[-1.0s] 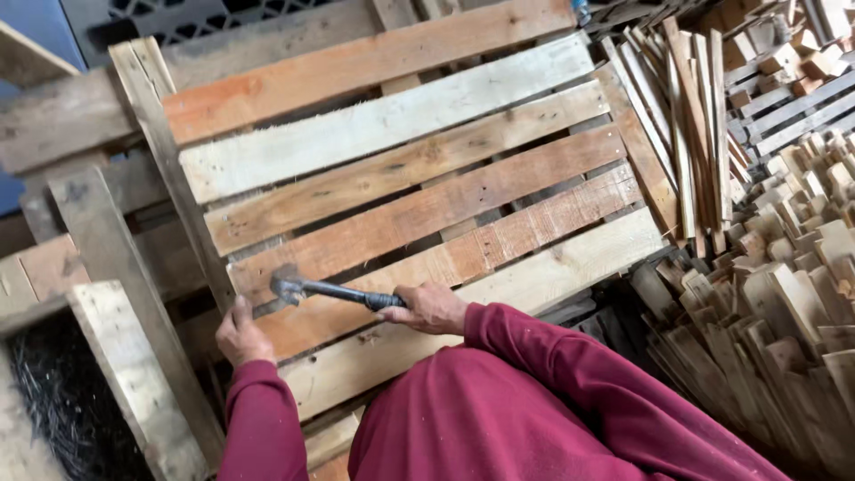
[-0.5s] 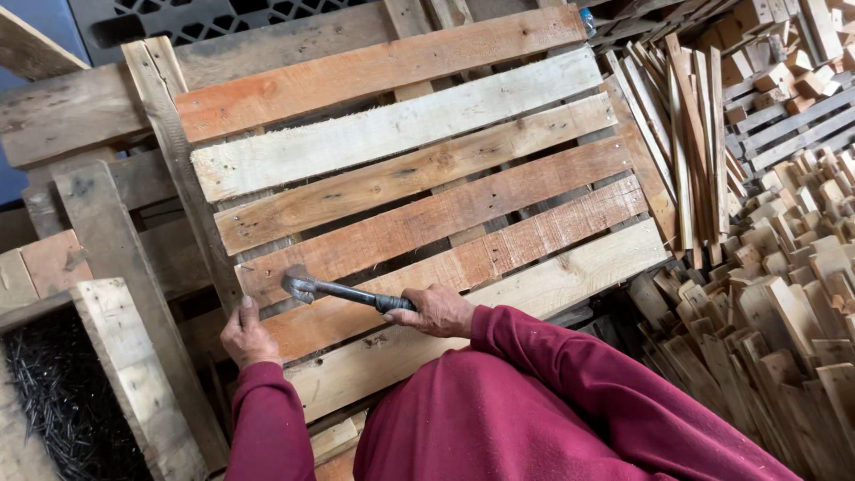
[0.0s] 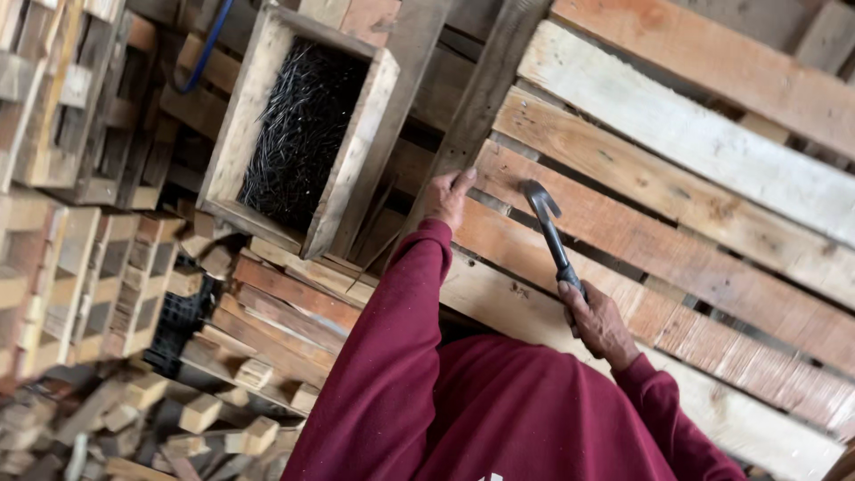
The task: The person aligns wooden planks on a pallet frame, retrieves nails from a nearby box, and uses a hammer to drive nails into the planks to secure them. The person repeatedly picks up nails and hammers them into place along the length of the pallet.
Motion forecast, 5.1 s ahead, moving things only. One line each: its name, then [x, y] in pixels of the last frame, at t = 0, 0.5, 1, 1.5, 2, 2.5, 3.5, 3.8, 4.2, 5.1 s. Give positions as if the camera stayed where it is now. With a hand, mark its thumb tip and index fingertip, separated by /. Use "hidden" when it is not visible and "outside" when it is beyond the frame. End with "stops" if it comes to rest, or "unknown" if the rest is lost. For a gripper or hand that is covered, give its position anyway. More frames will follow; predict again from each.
steel claw hammer with dark handle: [553, 243] [808, 220] [825, 103] [670, 167] [594, 199] [584, 234] [737, 213] [758, 126] [581, 144] [606, 256]
left hand: [480, 159]/[475, 179] [478, 157]/[477, 170] [460, 148]/[458, 170] [437, 154]/[432, 161] [447, 181]/[441, 169] [443, 215]/[440, 214] [427, 176]/[395, 145] [427, 169]/[394, 142] [421, 173]/[385, 140] [439, 183]/[439, 179]
right hand: [562, 283]/[564, 304] [655, 196]/[643, 206] [748, 182]/[708, 198] [823, 174]/[752, 174] [608, 263]/[601, 258] [586, 290]/[585, 285] [590, 225]/[585, 224] [707, 178]/[680, 185] [616, 205]/[618, 226] [607, 292]/[617, 304]

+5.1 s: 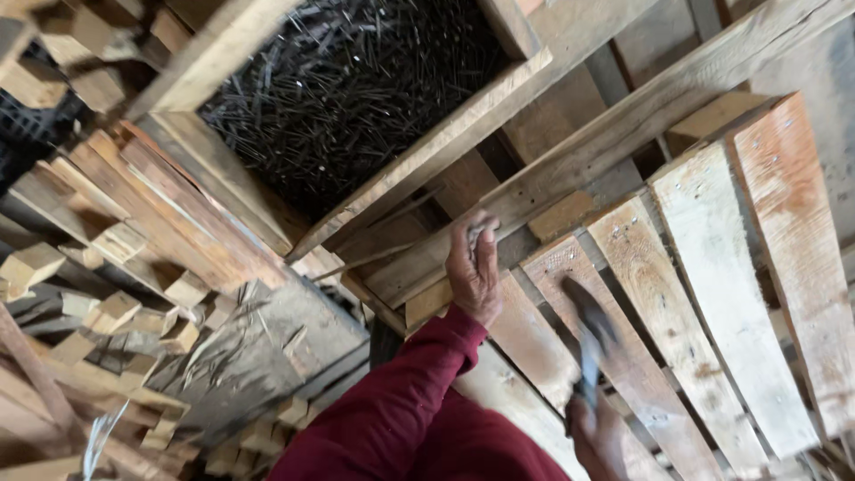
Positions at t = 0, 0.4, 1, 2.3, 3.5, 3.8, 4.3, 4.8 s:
steel claw hammer with dark handle: [589, 361] [561, 352] [570, 328] [583, 282] [561, 387] stops
handful of dark nails: hidden hidden hidden [274, 92] [283, 90] [323, 84] [296, 156] [436, 335]
left hand: [489, 231]/[489, 221] [545, 244]/[532, 253] [543, 229]/[538, 226] [272, 57]/[279, 60] [231, 28]/[283, 52] [270, 13]/[326, 53] [228, 96]/[259, 120] [440, 309]/[447, 313]
right hand: [574, 394]/[571, 397] [561, 356]/[568, 355] [559, 342]/[570, 335] [565, 322]/[595, 331] [360, 75]/[363, 74] [322, 47]/[326, 31] [367, 64]/[361, 50] [507, 299]/[496, 302]

